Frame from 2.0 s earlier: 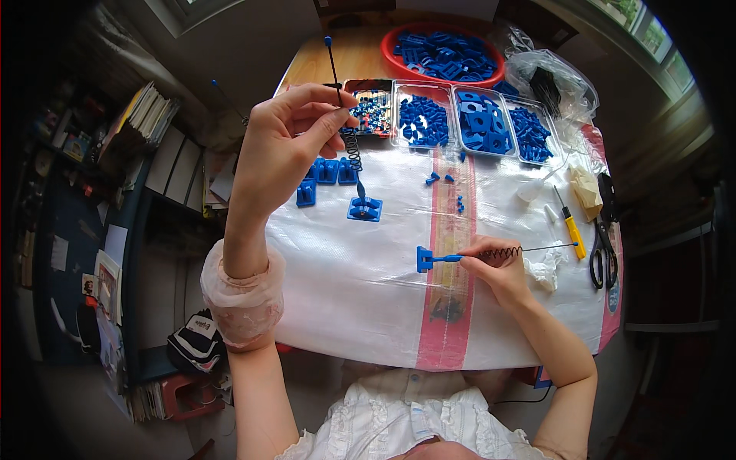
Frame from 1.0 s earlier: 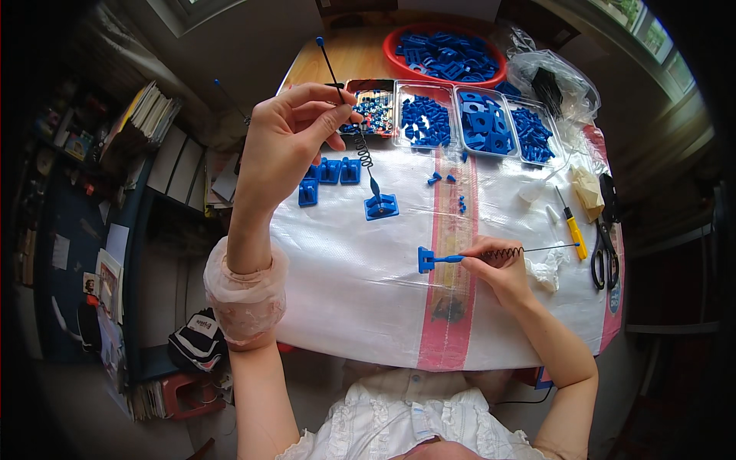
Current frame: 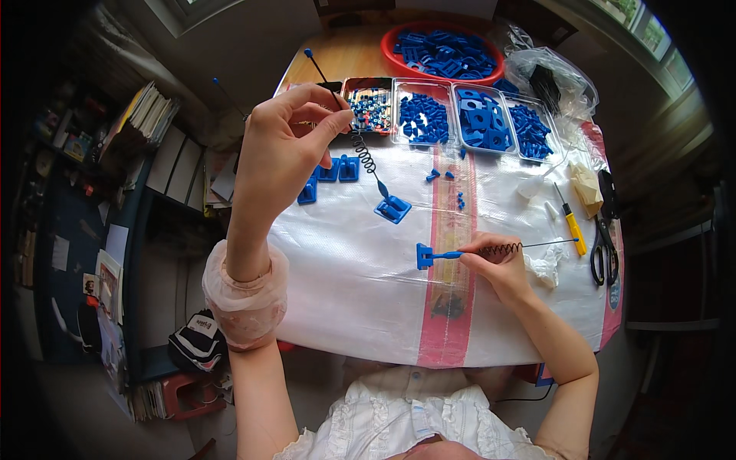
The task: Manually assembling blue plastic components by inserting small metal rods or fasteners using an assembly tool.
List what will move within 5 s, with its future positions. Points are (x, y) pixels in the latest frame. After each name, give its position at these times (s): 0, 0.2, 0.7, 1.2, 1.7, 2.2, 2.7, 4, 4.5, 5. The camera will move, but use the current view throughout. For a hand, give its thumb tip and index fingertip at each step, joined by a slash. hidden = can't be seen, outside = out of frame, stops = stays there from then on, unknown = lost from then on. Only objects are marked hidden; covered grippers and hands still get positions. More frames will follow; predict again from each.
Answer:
spring antenna with blue base: (365, 156) (365, 156) (362, 152) (360, 154) (349, 154) (339, 161) (334, 159) (343, 159) (349, 157) (362, 151)
left hand: (348, 114)/(344, 111) (337, 105)/(336, 108) (327, 103)/(328, 106) (329, 105)/(331, 105) (343, 114)/(342, 111) (338, 122)/(336, 120) (316, 115)/(313, 117) (320, 111)/(319, 112) (323, 109)/(324, 107) (326, 103)/(332, 100)

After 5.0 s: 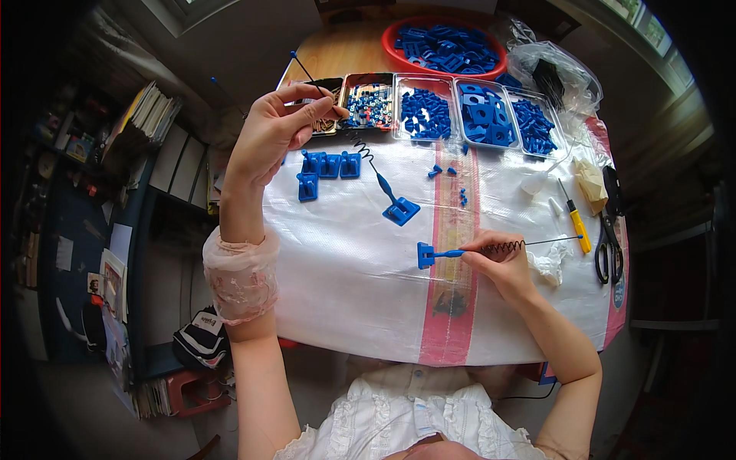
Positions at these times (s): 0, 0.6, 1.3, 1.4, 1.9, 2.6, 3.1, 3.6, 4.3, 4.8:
spring antenna with blue base: (361, 147) (362, 152) (248, 114) (246, 112) (266, 119) stops
left hand: (325, 99)/(331, 96) (331, 101)/(339, 100) (228, 85)/(231, 83) (228, 87)/(231, 85) (253, 92)/(252, 92) (257, 96)/(255, 94) (237, 80)/(228, 68) (318, 81)/(315, 101) (454, 250)/(449, 223) (451, 256)/(448, 249)

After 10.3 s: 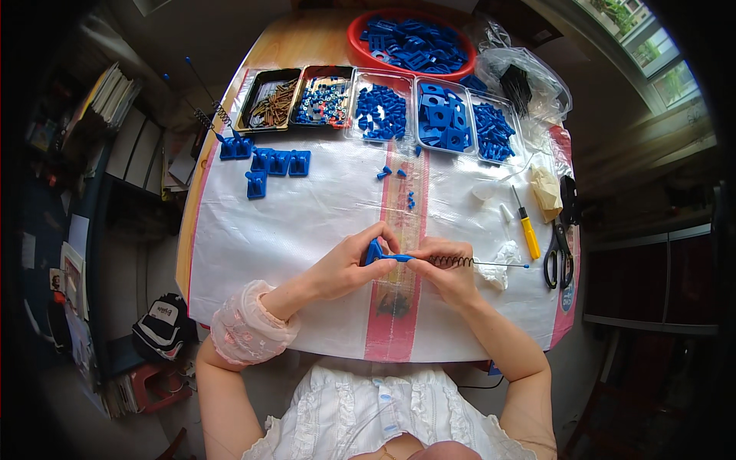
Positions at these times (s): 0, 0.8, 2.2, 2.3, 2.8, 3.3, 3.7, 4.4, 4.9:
left hand: (396, 266)/(395, 253) (397, 268)/(396, 266) (397, 274)/(396, 273) (396, 274)/(395, 272) (396, 275)/(395, 273) (394, 268)/(395, 262) (393, 269)/(394, 262) (392, 270)/(394, 264) (390, 263)/(390, 257)

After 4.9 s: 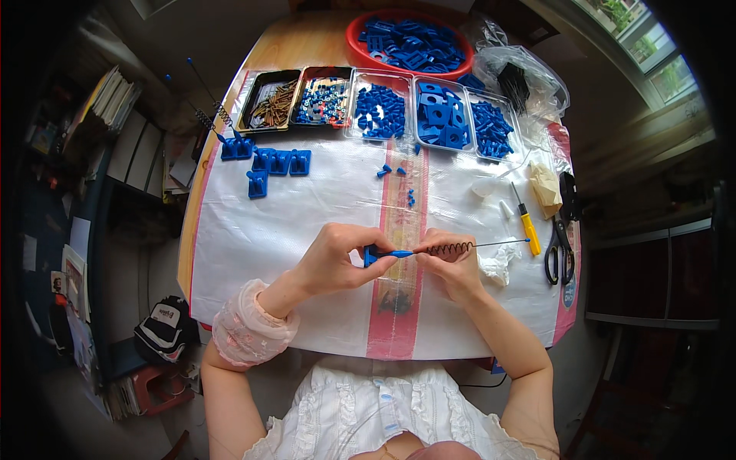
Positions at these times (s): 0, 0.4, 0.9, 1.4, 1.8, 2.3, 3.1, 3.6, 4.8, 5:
spring antenna with blue base: (451, 247) (451, 246) (451, 248) (412, 207) (409, 207) (415, 210) (431, 239) (139, 154) (187, 137) (192, 129)
left hand: (391, 260)/(391, 253) (393, 261)/(392, 254) (391, 262)/(393, 254) (342, 225)/(342, 219) (340, 222)/(340, 219) (349, 225)/(350, 219) (372, 246)/(375, 234) (183, 176)/(181, 173) (210, 151)/(207, 148) (213, 149)/(207, 148)
right hand: (415, 259)/(414, 251) (417, 257)/(417, 251) (416, 259)/(416, 251) (492, 206)/(487, 190) (500, 202)/(497, 194) (508, 202)/(506, 197) (534, 251)/(545, 199) (506, 237)/(512, 196) (476, 245)/(469, 230) (472, 246)/(465, 231)

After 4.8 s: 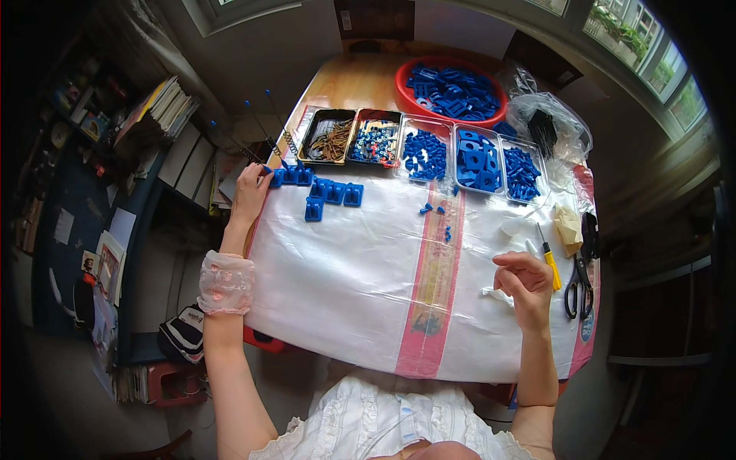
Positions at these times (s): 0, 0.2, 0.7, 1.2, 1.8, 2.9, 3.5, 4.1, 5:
spring antenna with blue base: (290, 143) (290, 143) (295, 142) (304, 143) stops
spring antenna with blue base: (252, 156) (258, 150) (264, 146) (270, 148) (273, 146) stops
spring antenna with blue base: (274, 145) (274, 145) (280, 144) (287, 147) stops
blue square plastic base with stem: (353, 195) (353, 195) (353, 195) (363, 198) (367, 199) (363, 199) (437, 279) stops
blue square plastic base with stem: (335, 192) (335, 192) (335, 192) (346, 195) stops
blue square plastic base with stem: (319, 187) (319, 187) (319, 187) (330, 190) stops
left hand: (271, 172)/(269, 170) (274, 171)/(268, 170) (277, 167)/(274, 164) (284, 171)/(280, 165) (287, 169)/(283, 162) (369, 195)/(364, 186) (436, 271)/(442, 261) (434, 275)/(441, 269) (437, 280)/(444, 275)
right hand: (501, 275)/(496, 261) (498, 276)/(493, 262) (496, 277)/(491, 264) (492, 278)/(487, 266) (490, 278)/(483, 267) (466, 281)/(457, 271) (440, 291)/(443, 266) (437, 293)/(447, 273) (439, 294)/(445, 274)

